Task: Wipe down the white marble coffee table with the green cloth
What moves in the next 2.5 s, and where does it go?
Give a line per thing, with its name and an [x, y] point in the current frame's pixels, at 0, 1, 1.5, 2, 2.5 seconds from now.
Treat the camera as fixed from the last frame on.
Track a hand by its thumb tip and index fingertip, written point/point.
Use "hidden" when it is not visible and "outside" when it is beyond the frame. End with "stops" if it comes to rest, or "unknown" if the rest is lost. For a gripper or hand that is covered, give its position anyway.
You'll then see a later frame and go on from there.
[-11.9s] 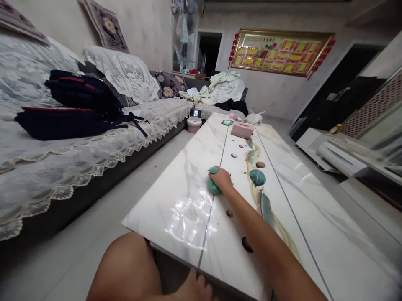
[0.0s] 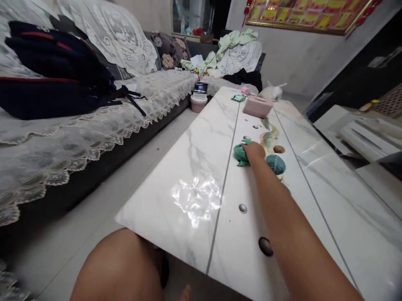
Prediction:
green cloth: [243, 152] [278, 246] [269, 166] [299, 182] [282, 276]
right hand: [243, 146]/[248, 148] [274, 224]/[272, 220] [268, 156]/[273, 159] [299, 169]/[303, 175] [280, 261]/[272, 246]

